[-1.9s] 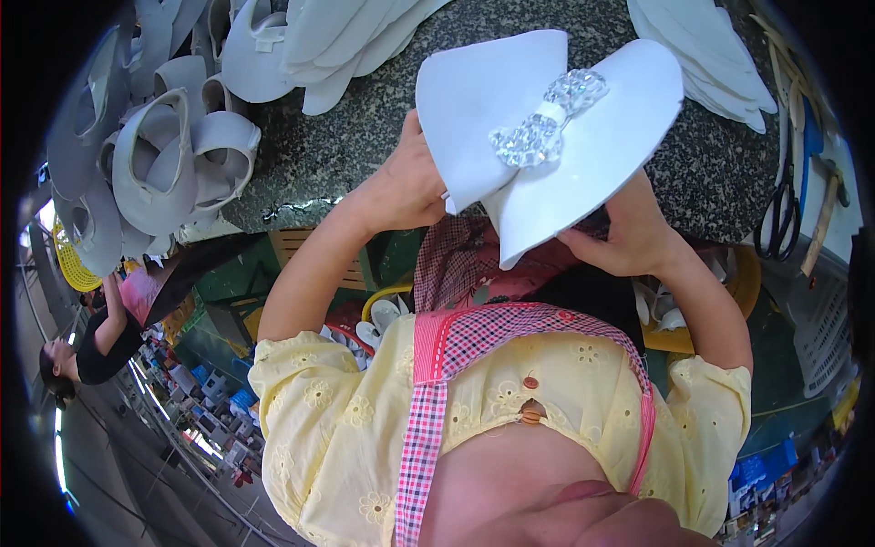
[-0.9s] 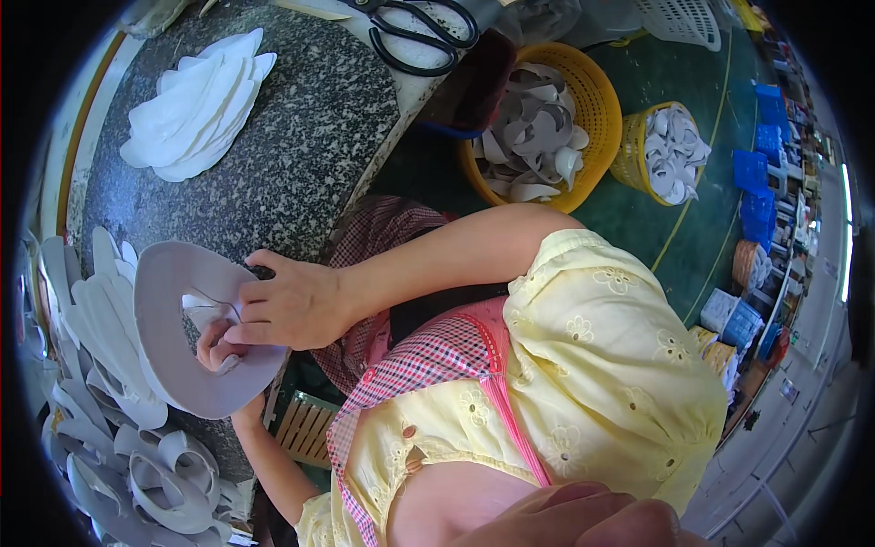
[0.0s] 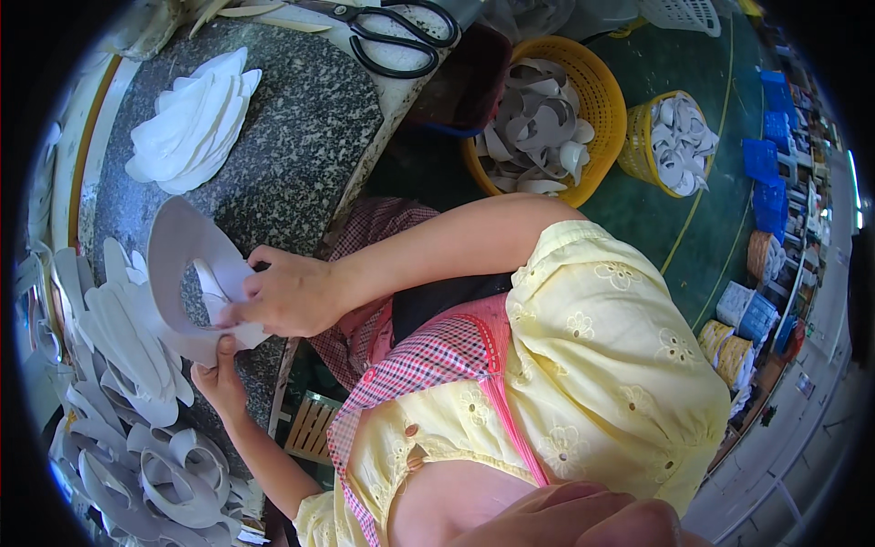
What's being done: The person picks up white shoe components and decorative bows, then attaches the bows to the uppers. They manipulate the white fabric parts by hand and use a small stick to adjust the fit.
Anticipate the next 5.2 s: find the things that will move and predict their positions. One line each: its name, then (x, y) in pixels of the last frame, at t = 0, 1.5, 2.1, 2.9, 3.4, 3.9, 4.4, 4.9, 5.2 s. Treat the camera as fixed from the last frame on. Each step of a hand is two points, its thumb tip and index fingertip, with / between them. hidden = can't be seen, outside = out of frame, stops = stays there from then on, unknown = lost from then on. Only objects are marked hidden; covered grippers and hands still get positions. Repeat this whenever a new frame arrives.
white shoe upper with silver bow: (202, 284) (185, 316) (185, 316) (185, 316) (185, 316) (185, 316) (198, 276) (178, 266) (201, 297)
white heel stiffener insert: hidden (71, 441) (213, 422) (255, 357) (175, 334) (198, 343) (236, 202) (257, 156) (266, 184)
left hand: (222, 339)/(220, 329) (94, 486)/(89, 471) (234, 434)/(235, 427) (209, 362)/(211, 347) (197, 407)/(195, 394) (239, 402)/(242, 391) (204, 326)/(192, 308) (231, 303)/(213, 280) (251, 331)/(232, 307)
right hand: (268, 331)/(232, 326) (215, 370)/(157, 350) (207, 428)/(195, 409) (244, 363)/(255, 340) (256, 327)/(183, 266) (254, 344)/(182, 368) (275, 246)/(262, 242) (287, 195)/(290, 183) (292, 216)/(272, 203)

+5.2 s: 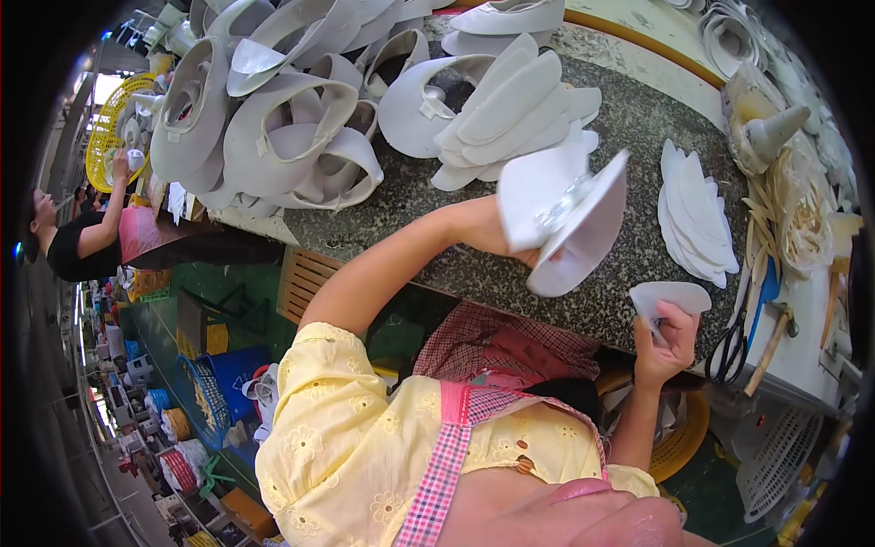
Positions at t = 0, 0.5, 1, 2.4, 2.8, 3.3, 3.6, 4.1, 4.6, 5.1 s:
white shoe upper with silver bow: (567, 216) (559, 228) (557, 254) (586, 226) (595, 224) (603, 214) (601, 233) (606, 226) (579, 249) (578, 230)
white heel stiffener insert: (667, 301) (583, 289) hidden (552, 279) (569, 272) (585, 252) (576, 262) (562, 279) (547, 296) (539, 284)
left hand: (534, 268)/(558, 250) (518, 251)/(527, 244) (516, 260)/(544, 226) (520, 265)/(560, 241) (524, 263)/(557, 247) (529, 251)/(554, 236) (537, 259)/(556, 247) (541, 257)/(562, 247) (498, 258)/(519, 259) (529, 353)/(537, 352)
right hand: (639, 315)/(656, 307) (586, 301)/(584, 287) (569, 274)/(568, 263) (571, 267)/(589, 238) (598, 252)/(603, 243) (594, 243)/(604, 226) (593, 255)/(603, 243) (579, 283)/(584, 260) (577, 302)/(567, 278) (564, 286)/(563, 271)

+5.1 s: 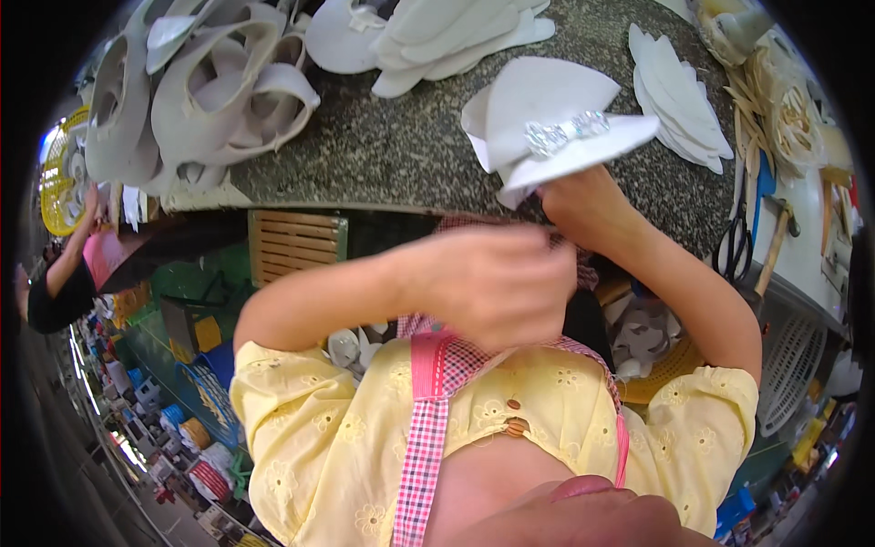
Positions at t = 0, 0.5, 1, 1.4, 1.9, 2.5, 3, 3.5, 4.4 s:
white shoe upper with silver bow: (554, 130) (498, 127) (477, 158) (484, 128) (535, 118) (559, 97) (530, 122) (498, 132) (545, 90)
white heel stiffener insert: (520, 192) (507, 177) (491, 191) (503, 155) (539, 153) (569, 133) (529, 161) (514, 161) hidden
left hand: (521, 266)/(530, 262) (474, 225)/(476, 217) (475, 247)/(476, 234) (500, 204)/(501, 184) (515, 192)/(514, 173) (533, 181)/(533, 159) (508, 201)/(514, 176) (491, 202)/(498, 183) (502, 143)/(504, 125)
right hand: (548, 193)/(544, 177) (520, 188)/(514, 146) (518, 200)/(508, 172) (524, 145)/(523, 138) (532, 167)/(533, 143) (580, 135)/(589, 143) (559, 170)/(540, 154) (573, 160)/(535, 146) (566, 138)/(557, 130)

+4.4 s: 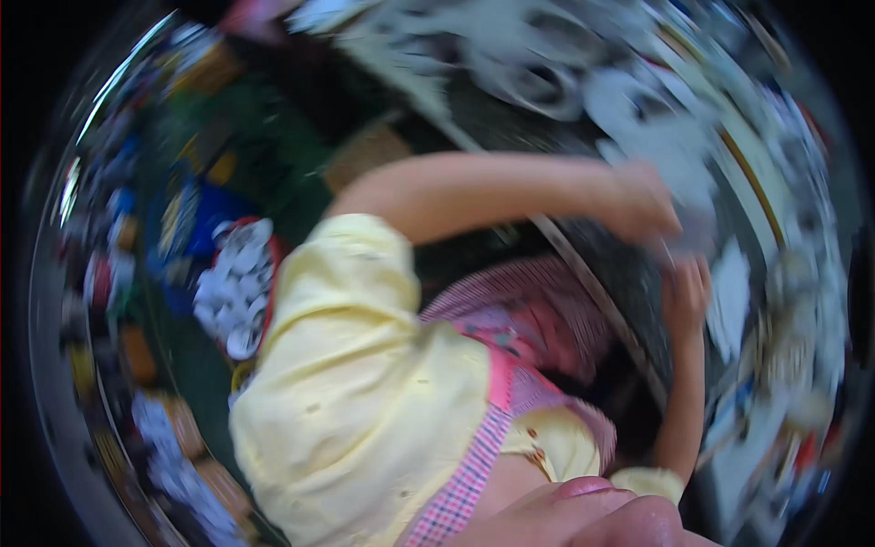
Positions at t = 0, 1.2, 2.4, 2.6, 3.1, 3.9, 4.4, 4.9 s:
white shoe upper with silver bow: (684, 232) (697, 240) (679, 248) (678, 254) (676, 264) (680, 280) (654, 268) (644, 267)
white heel stiffener insert: hidden hidden (668, 266) (662, 268) (666, 284) (672, 300) (640, 286) (634, 291)
left hand: (642, 238)/(650, 230) (698, 256)/(685, 194) (641, 265)/(639, 263) (640, 278)/(636, 273) (641, 300)/(656, 297) (631, 294)/(634, 292) (606, 292)/(619, 289) (595, 294)/(624, 287)
right hand: (667, 267)/(669, 258) (699, 275)/(716, 247) (654, 285)/(668, 271) (656, 282)/(664, 270) (677, 288)/(672, 295) (650, 311)/(662, 299) (649, 316)/(653, 296) (650, 320)/(650, 302)

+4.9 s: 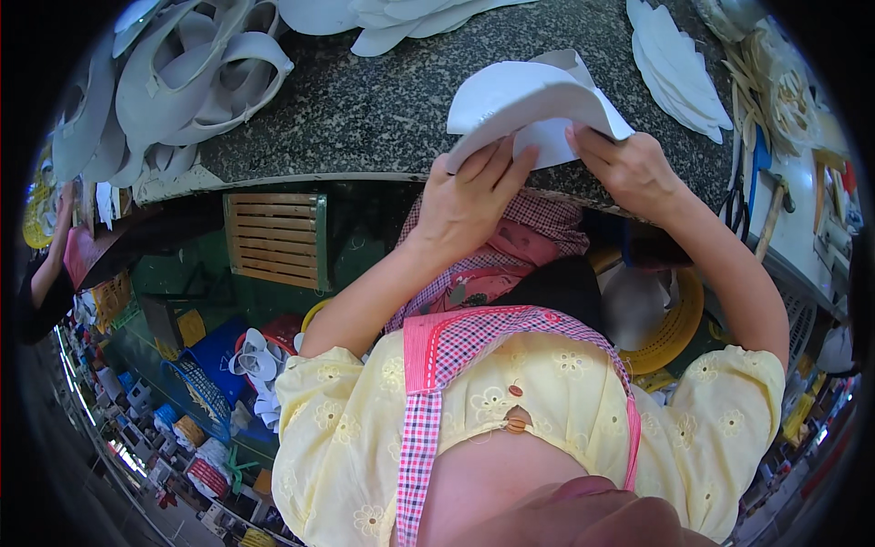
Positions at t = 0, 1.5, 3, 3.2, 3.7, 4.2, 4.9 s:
white shoe upper with silver bow: (536, 107) (624, 130) (621, 184) (614, 182) (604, 85) (616, 86) (562, 78)
left hand: (505, 185)/(529, 154) (602, 159)/(645, 24) (678, 146)/(648, 130) (677, 114)/(645, 113) (601, 143)/(583, 89) (629, 83)/(605, 38) (494, 102)/(507, 81)
right hand: (594, 156)/(578, 137) (655, 160)/(627, 72) (690, 160)/(673, 77) (683, 153)/(679, 70) (676, 127)/(714, 73) (671, 119)/(693, 51) (715, 141)/(720, 129)

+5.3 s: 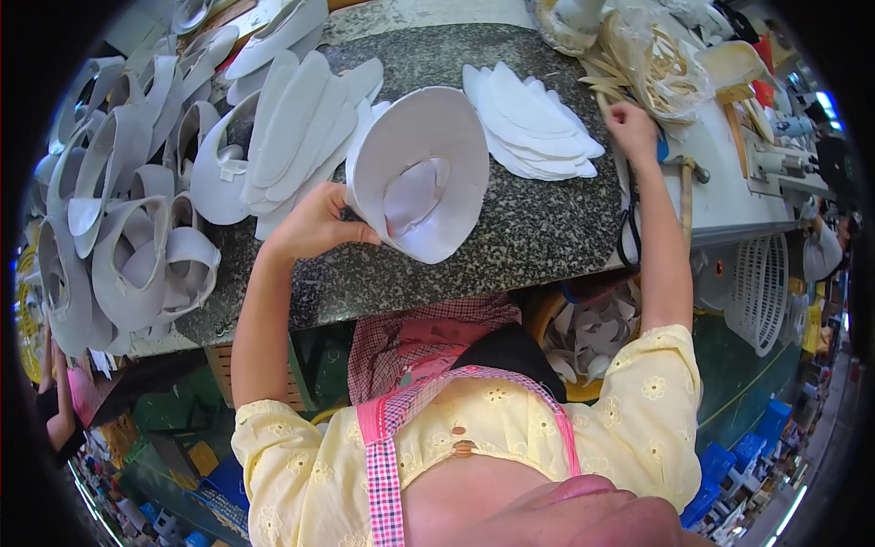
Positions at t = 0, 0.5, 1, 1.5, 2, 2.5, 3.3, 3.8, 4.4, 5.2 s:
white shoe upper with silver bow: (417, 174) (384, 178) (358, 189) (350, 199) (356, 187) (356, 180) (363, 189) (373, 227) (391, 223) (395, 223)
clear plastic bag of beige strips: (659, 66) (659, 66) (659, 66) (657, 63) (649, 50) (654, 61) stops
small bunch of beige sticks: hidden hidden hidden hidden (669, 34) (599, 85) (589, 103) stops
thin beige stick: hidden hidden hidden hidden hidden hidden (632, 148) (642, 129) (407, 239) (412, 227)
left hand: (375, 242)/(384, 224) (370, 262)/(367, 231) (359, 282)/(356, 250) (356, 286)/(340, 220) (364, 271)/(349, 211) (366, 261)/(358, 242) (369, 258)/(362, 243) (358, 279)/(358, 260) (369, 281)/(381, 259) (368, 281)/(382, 260)
right hand: (606, 117)/(610, 109) (605, 91)/(600, 77) (623, 114)/(622, 91) (623, 47)/(632, 40) (662, 41)/(664, 32) (615, 117)/(611, 84) (636, 160)/(643, 160) (663, 143)/(658, 139) (431, 223)/(419, 217) (428, 215)/(418, 207)

